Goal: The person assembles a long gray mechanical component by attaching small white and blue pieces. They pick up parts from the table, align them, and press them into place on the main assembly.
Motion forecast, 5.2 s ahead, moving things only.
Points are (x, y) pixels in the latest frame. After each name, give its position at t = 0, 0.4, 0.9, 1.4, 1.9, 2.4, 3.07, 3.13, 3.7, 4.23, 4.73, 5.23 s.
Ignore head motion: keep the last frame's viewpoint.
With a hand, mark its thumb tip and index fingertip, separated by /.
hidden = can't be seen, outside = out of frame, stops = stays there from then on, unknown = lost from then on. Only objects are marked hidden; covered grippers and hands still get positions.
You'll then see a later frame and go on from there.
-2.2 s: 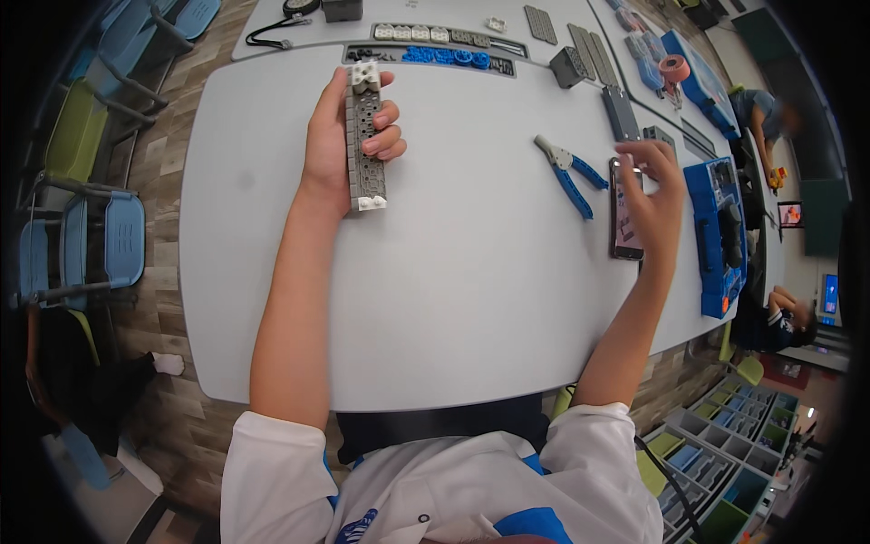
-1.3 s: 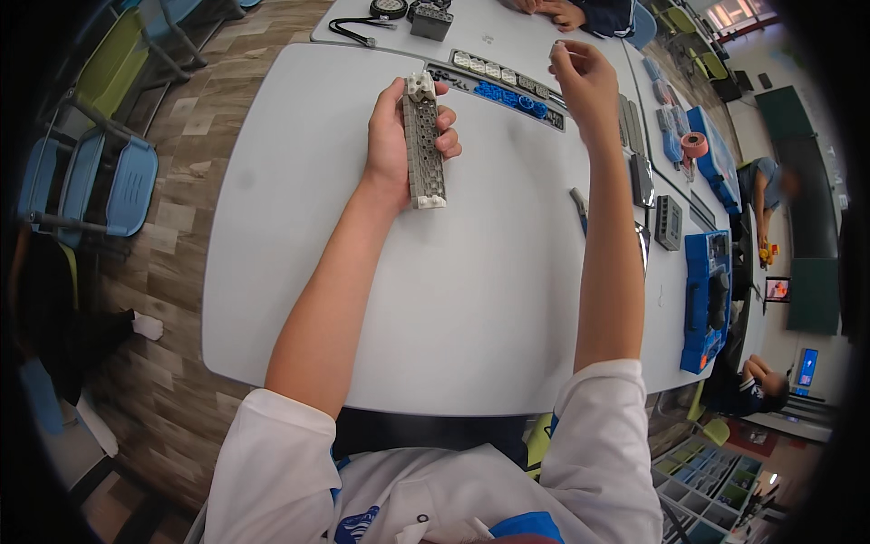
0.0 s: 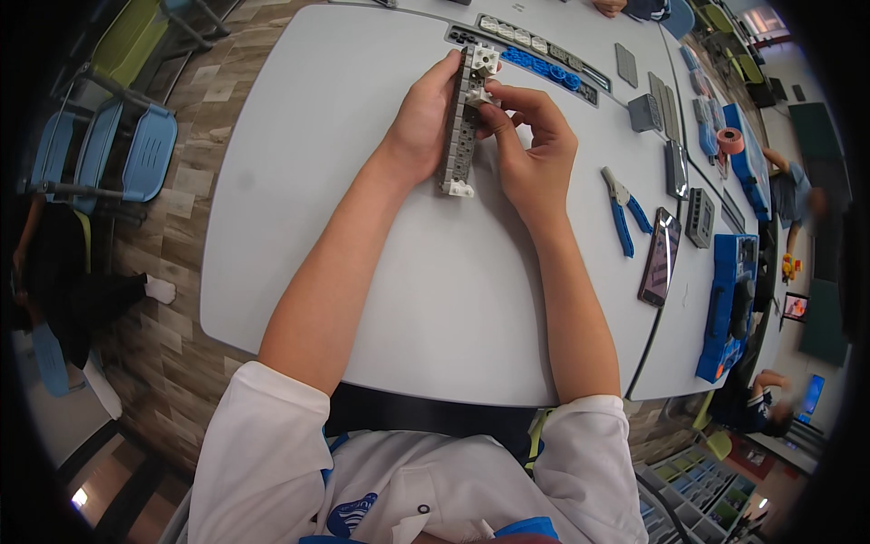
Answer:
long gray beam with white end blocks: (466, 125) (461, 128) (461, 130) (490, 144) (485, 142) (473, 154) (496, 157) (496, 158) (495, 157) (500, 159) (528, 163) (513, 117)
long gray perforated plate: (454, 122) (449, 133) (444, 139) (474, 151) (471, 158) (453, 176) (474, 177) (474, 178) (473, 172) (490, 135) (442, 113) (477, 144)
small white connector block: (478, 98) (488, 100) (519, 107) (548, 119) (551, 121) (527, 135) (541, 122) (541, 122) (551, 108) (551, 102) (551, 96) (550, 90)
left hand: (452, 52)/(500, 67) (479, 66)/(508, 79) (482, 72)/(500, 86) (510, 99)/(513, 78) (507, 100)/(509, 96) (522, 96)/(498, 98) (510, 105)/(508, 86) (507, 107)/(508, 88) (510, 107)/(516, 85) (512, 107)/(517, 82) (482, 76)/(487, 69) (522, 94)/(534, 113)
right hand: (487, 108)/(487, 90) (490, 111)/(486, 93) (509, 110)/(518, 95) (500, 97)/(517, 85) (511, 95)/(512, 95) (492, 112)/(497, 97) (513, 106)/(509, 86) (513, 108)/(509, 87) (521, 112)/(523, 81) (520, 116)/(524, 83) (537, 118)/(546, 83) (555, 93)/(565, 69)

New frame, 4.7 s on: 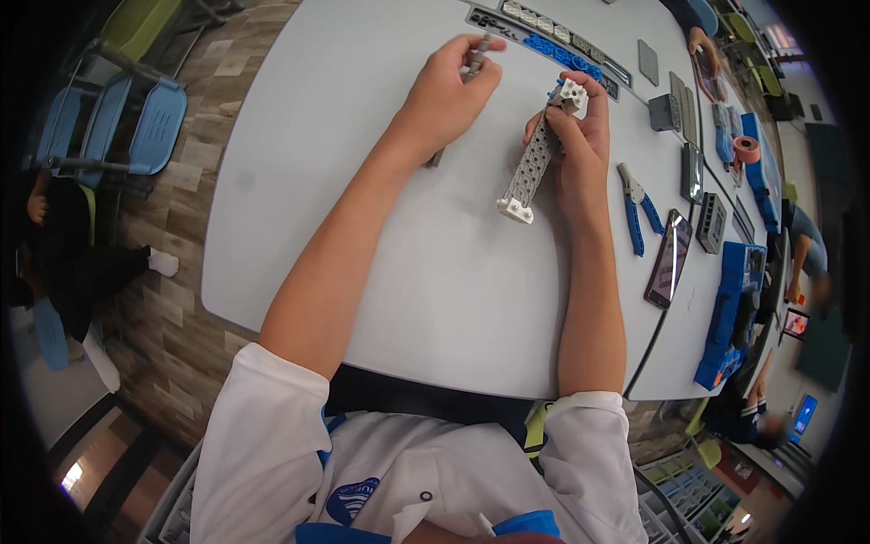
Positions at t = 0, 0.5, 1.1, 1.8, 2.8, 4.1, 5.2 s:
long gray beam with white end blocks: (541, 152) (529, 107) (518, 93) (533, 99) (544, 107) (514, 119) (512, 124)
long gray perforated plate: (459, 98) (492, 130) (485, 123) (493, 128) (497, 133) (467, 109) (480, 120)
small white connector block: (563, 88) (564, 83) (547, 82) (545, 87) (566, 86) (516, 97) (516, 100)
left hand: (501, 65)/(507, 58) (539, 86)/(550, 104) (507, 68)/(536, 76) (535, 89)/(547, 104) (545, 99)/(554, 113) (469, 38)/(512, 54) (480, 50)/(535, 69)
right hand: (552, 109)/(563, 76) (571, 86)/(583, 64) (549, 91)/(562, 73) (559, 101)/(562, 89) (571, 99)/(582, 87) (521, 108)/(522, 89) (519, 108)/(518, 86)

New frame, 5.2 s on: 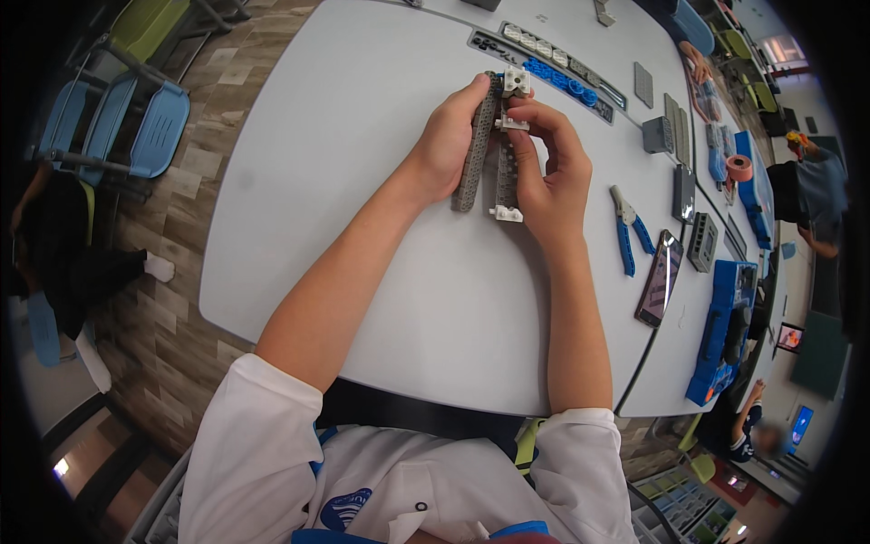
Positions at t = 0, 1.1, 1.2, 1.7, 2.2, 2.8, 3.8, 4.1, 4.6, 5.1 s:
long gray beam with white end blocks: (508, 147) (495, 153) (496, 153) (480, 157) (465, 108) (455, 101) (429, 109) (441, 103) (458, 88) (499, 104)
long gray perforated plate: (477, 143) (474, 155) (476, 154) (465, 169) (453, 121) (437, 109) (414, 122) (430, 114) (450, 96) (495, 112)
small white connector block: (513, 124) (508, 132) (508, 132) (480, 106) (452, 83) (436, 67) (405, 89) (424, 77) (443, 61) (488, 89)
left hand: (479, 74)/(532, 93) (519, 89)/(527, 107) (515, 88)/(524, 108) (492, 78)/(513, 116) (435, 39)/(461, 56) (378, 41)/(434, 43) (389, 57)/(398, 73) (386, 59)/(443, 69) (392, 47)/(463, 59) (469, 94)/(463, 57)
right hand: (515, 132)/(515, 111) (511, 143)/(505, 110) (511, 145)/(505, 112) (494, 148)/(492, 116) (498, 138)/(487, 136) (462, 172)/(487, 113) (463, 177)/(471, 129) (479, 159)/(490, 108) (491, 146)/(510, 109) (544, 138)/(549, 113)

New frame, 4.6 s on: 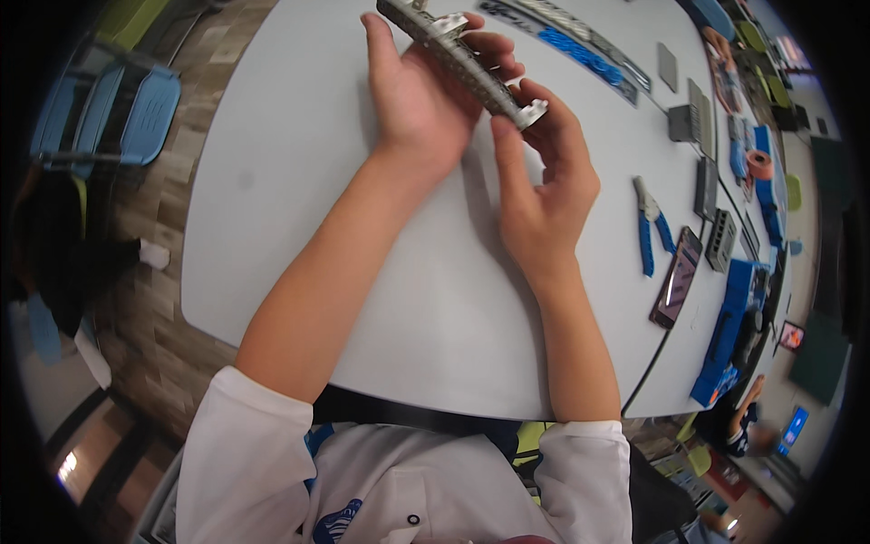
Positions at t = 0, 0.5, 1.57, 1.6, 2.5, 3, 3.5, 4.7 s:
long gray beam with white end blocks: (465, 57) (512, 76) (507, 80) (507, 81) (513, 77) stops
long gray perforated plate: (455, 65) (509, 86) stops
small white connector block: (447, 24) (500, 59) (495, 60) (495, 61) (502, 57) (504, 58) (504, 61) (505, 65)
left hand: (386, 9)/(472, 24) (478, 64)/(472, 22) (449, 55)/(472, 29) (448, 55)/(471, 30) (457, 54)/(480, 29) (458, 55)/(480, 28) (455, 57)/(477, 30) (433, 61)/(478, 35)
right hand: (504, 125)/(527, 83) (563, 118)/(570, 90) (684, 274)/(692, 264) (684, 271)/(692, 264) (692, 252)/(696, 262) stops

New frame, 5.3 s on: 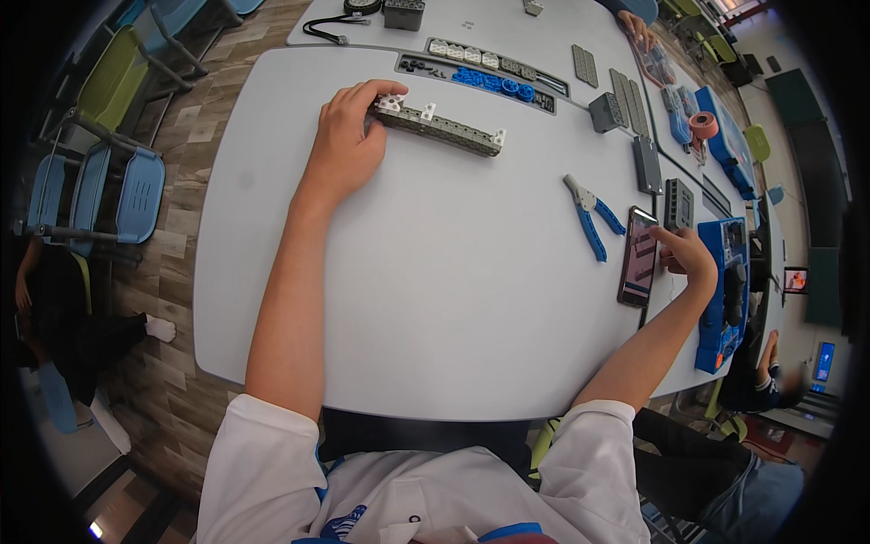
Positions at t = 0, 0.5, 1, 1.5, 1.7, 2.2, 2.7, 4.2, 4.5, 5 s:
right hand: (651, 227)/(662, 240) (651, 229)/(661, 242) (651, 229)/(661, 242) (652, 228)/(661, 242) (651, 227)/(660, 242) (604, 99)/(604, 89) (537, 75)/(533, 64) (479, 77)/(475, 72) (478, 76)/(476, 71) (483, 77)/(484, 73)

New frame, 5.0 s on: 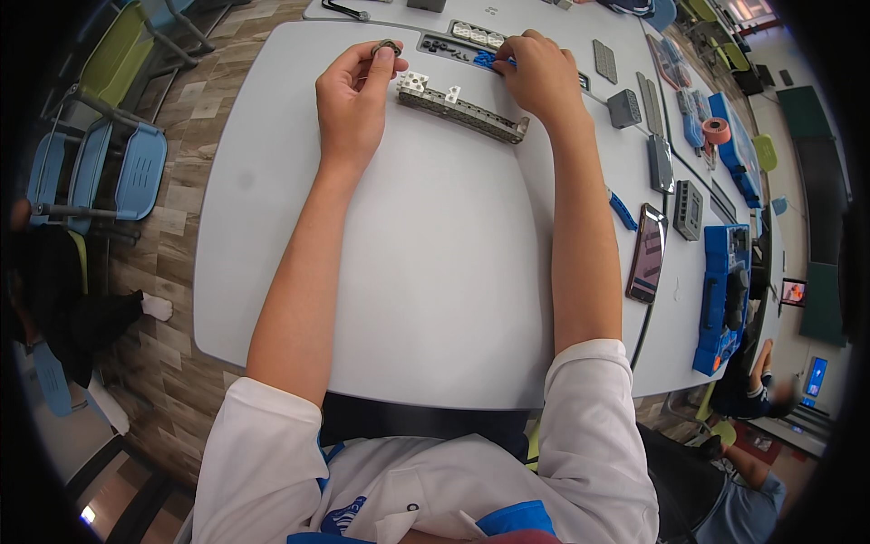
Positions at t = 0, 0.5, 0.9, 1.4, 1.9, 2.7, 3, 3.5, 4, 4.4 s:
small blue pin: hidden hidden hidden (395, 41) hidden hidden (369, 42) (375, 44) (380, 41) (382, 37)
right hand: (504, 63)/(505, 60) (505, 64)/(509, 60) (478, 23)/(483, 25) (402, 40)/(407, 35) (395, 51)/(401, 39) (397, 49)/(400, 35) (521, 69)/(527, 62) (502, 63)/(497, 58) (505, 52)/(509, 50) (408, 53)/(419, 45)

